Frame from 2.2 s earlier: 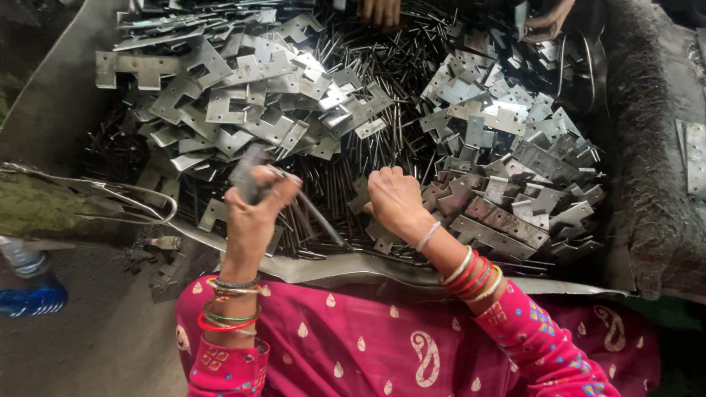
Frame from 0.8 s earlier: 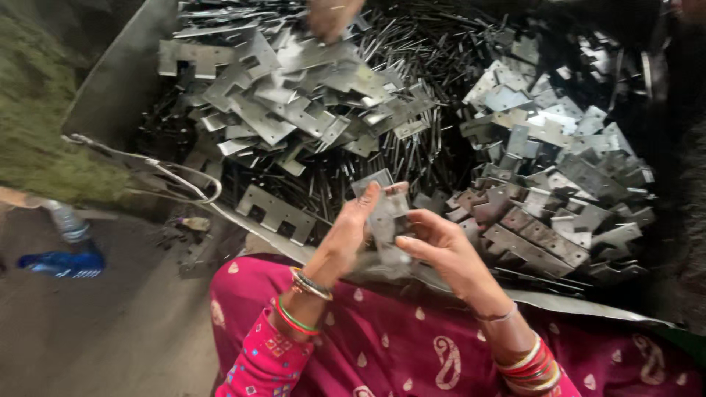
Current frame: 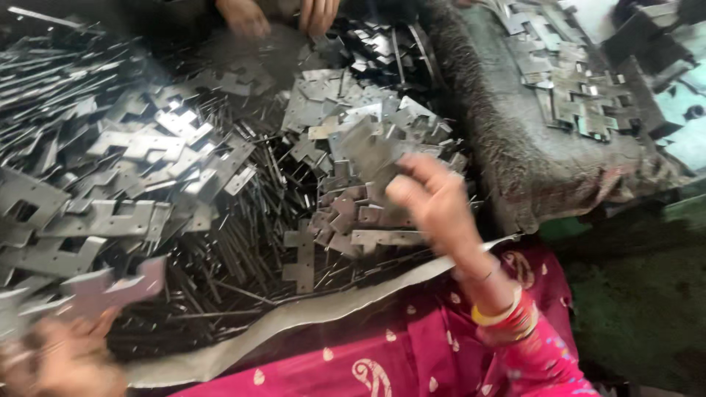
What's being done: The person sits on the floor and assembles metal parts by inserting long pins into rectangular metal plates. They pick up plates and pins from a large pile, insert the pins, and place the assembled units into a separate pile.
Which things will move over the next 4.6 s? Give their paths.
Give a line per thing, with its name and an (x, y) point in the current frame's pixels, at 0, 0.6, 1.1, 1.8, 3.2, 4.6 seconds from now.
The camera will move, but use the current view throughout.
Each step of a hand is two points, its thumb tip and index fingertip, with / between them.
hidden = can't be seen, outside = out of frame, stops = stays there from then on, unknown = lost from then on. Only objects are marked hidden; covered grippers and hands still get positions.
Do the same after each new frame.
notched steel hinge plate: (113, 290) (49, 356) (181, 306) outside (257, 297) hidden
notched steel hinge plate: (300, 256) (300, 256) (291, 266) (278, 279) (301, 268) hidden
notched steel hinge plate: (119, 218) (119, 218) (119, 218) (119, 218) (112, 216) (228, 307)
left hand: (55, 320)/(52, 314) outside/(20, 351) (220, 299)/(224, 284) (78, 299)/(99, 286) (150, 223)/(132, 199) (190, 299)/(200, 275)
right hand: (398, 189)/(391, 173) (485, 78)/(522, 54) (296, 265)/(292, 253) (286, 273)/(284, 266) (306, 278)/(295, 266) (364, 183)/(372, 147)

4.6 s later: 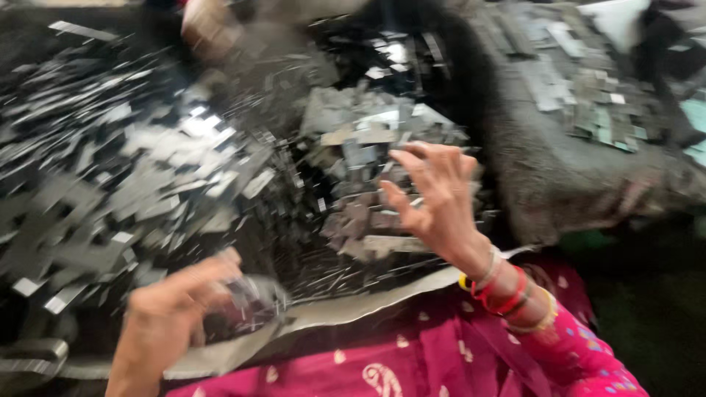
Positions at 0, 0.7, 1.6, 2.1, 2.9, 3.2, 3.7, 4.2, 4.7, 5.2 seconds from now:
notched steel hinge plate: (252, 300) (11, 259) (221, 264) (24, 313) (234, 270) (268, 272) (260, 270) (265, 267) (300, 260) (432, 170)
long metal pin: hidden hidden hidden (119, 255) (253, 270) (283, 271) (267, 261) hidden hidden hidden
notched steel hinge plate: hidden hidden hidden (345, 218) (322, 208) (311, 237) (272, 264) (280, 261) (310, 254) (438, 177)
notched steel hinge plate: hidden (127, 232) (127, 232) (127, 232) (127, 232) (127, 232) (127, 232) (127, 232) (173, 227) (106, 289)
left hand: (217, 290)/(227, 267) (6, 307)/outside (229, 288)/(210, 289) (52, 275)/(63, 275) (232, 246)/(254, 233) (264, 245)/(284, 235) (229, 242)/(274, 233) (244, 240)/(275, 222) (183, 236)/(171, 226) (77, 268)/(114, 255)
right hand: (386, 186)/(395, 151) (353, 212)/(356, 199) (326, 229)/(331, 220) (335, 212)/(336, 208) (351, 207)/(352, 181) (315, 212)/(301, 190) (310, 314)/(288, 304) (299, 276)/(289, 254) (326, 265)/(318, 249) (460, 196)/(453, 179)

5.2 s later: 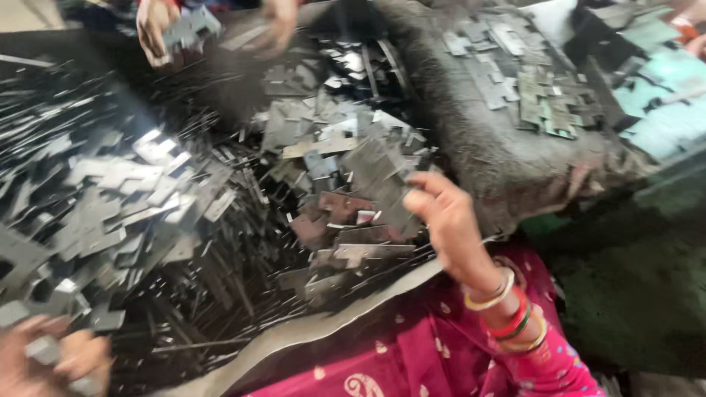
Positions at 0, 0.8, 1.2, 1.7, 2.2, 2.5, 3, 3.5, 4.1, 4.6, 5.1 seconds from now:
notched steel hinge plate: (44, 348) (144, 326) (188, 306) (169, 301) (193, 307) (198, 304) (252, 292) (360, 156) hidden hidden hidden
long metal pin: hidden hidden (218, 336) (216, 318) (213, 297) hidden hidden hidden hidden hidden hidden
notched steel hinge plate: hidden hidden (292, 276) (294, 229) (215, 269) (218, 295) (267, 281) (370, 162) hidden hidden hidden
notched steel hinge plate: hidden hidden hidden hidden hidden hidden hidden (85, 290) (224, 296) (256, 303) (215, 300)
left hand: (5, 331)/(50, 310) (129, 305)/(164, 303) (190, 335)/(186, 327) (197, 326)/(193, 317) (192, 265)/(217, 251) (173, 280)/(199, 255) (132, 299)/(102, 301) (140, 301)/(126, 309) (184, 309)/(190, 311) (246, 316)/(239, 322) (236, 304)/(198, 269)
right hand: (411, 198)/(403, 183) (351, 237)/(347, 220) (307, 280)/(310, 274) (334, 234)/(331, 218) (259, 301)/(240, 275) (256, 315)/(253, 272) (287, 286)/(278, 272) (386, 178)/(383, 167) (465, 63)/(485, 58) (288, 252)/(279, 238) (262, 253)/(258, 245)

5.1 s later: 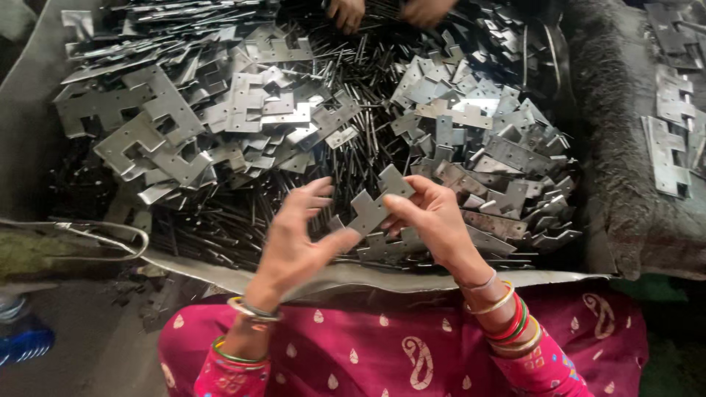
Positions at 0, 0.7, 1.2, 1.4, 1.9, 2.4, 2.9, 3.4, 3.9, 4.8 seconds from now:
notched steel hinge plate: (334, 226) (319, 226) (286, 219) (271, 226) (333, 233) (334, 234) (358, 225) (365, 227) (456, 174) hidden
long metal pin: hidden hidden (322, 234) (312, 181) (340, 221) hidden hidden hidden hidden hidden
notched steel hinge plate: (377, 201) (388, 226) (417, 203) (438, 213) (383, 182) (346, 230) (367, 222) (374, 223) (462, 182) hidden
notched steel hinge plate: hidden hidden hidden hidden hidden hidden hidden (256, 171) (241, 215) (282, 224)
left hand: (351, 238)/(330, 193) (306, 241)/(302, 236) (296, 247)/(296, 247) (287, 217)/(298, 211) (343, 227)/(352, 201) (305, 195)/(341, 188) (275, 166)/(263, 151) (294, 210)/(293, 201) (208, 202)/(197, 195) (266, 213)/(282, 207)
right hand: (385, 203)/(379, 195) (397, 222)/(394, 214) (412, 210)/(422, 208) (439, 190)/(435, 195) (389, 195)/(393, 173) (366, 224)/(366, 201) (378, 232)/(369, 224) (384, 236)/(377, 226) (484, 199)/(483, 190) (414, 250)/(421, 233)

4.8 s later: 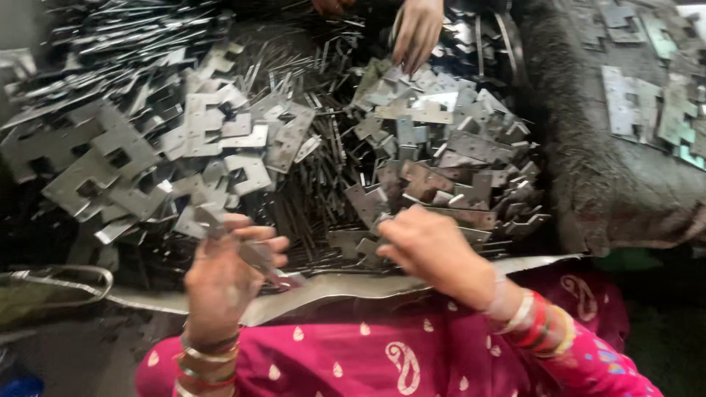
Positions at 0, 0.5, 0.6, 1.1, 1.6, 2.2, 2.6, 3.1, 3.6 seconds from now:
notched steel hinge plate: (245, 248) (209, 228) (274, 214) (317, 217) (279, 233) (310, 242) (346, 231) (447, 173) hidden
long metal pin: hidden hidden hidden hidden (295, 239) (322, 226) hidden hidden hidden
notched steel hinge plate: hidden hidden (357, 239) (363, 223) (378, 225) (323, 242) (354, 227) (454, 180) hidden
notched steel hinge plate: (248, 173) (248, 173) (248, 173) (248, 173) (248, 173) (248, 173) (248, 170) (233, 233) (182, 211)
left hand: (226, 240)/(242, 231) (244, 227)/(245, 228) (275, 229)/(275, 219) (312, 227)/(313, 219) (284, 209)/(300, 204) (298, 210)/(326, 200) (281, 191)/(251, 164) (203, 211)/(201, 210) (175, 208)/(184, 196)
right hand: (384, 254)/(390, 236) (386, 216)/(374, 213) (381, 230)/(375, 220) (391, 232)/(380, 213) (386, 205)/(391, 186) (347, 235)/(343, 212) (368, 237)/(359, 226) (476, 192)/(471, 181) (626, 130)/(670, 122)

